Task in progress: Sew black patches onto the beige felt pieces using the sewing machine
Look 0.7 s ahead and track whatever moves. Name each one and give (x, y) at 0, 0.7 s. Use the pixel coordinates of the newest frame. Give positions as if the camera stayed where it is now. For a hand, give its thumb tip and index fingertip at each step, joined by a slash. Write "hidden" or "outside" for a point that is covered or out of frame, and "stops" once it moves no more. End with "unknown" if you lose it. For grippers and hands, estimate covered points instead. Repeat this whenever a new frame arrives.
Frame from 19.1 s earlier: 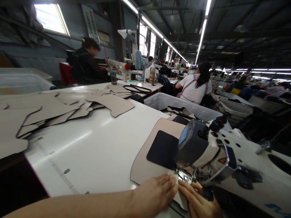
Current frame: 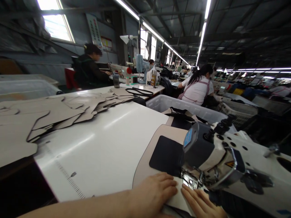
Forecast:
beige felt piece with black patch: (163, 160) (167, 155)
left hand: (177, 213)/(180, 195) (178, 193)/(185, 193)

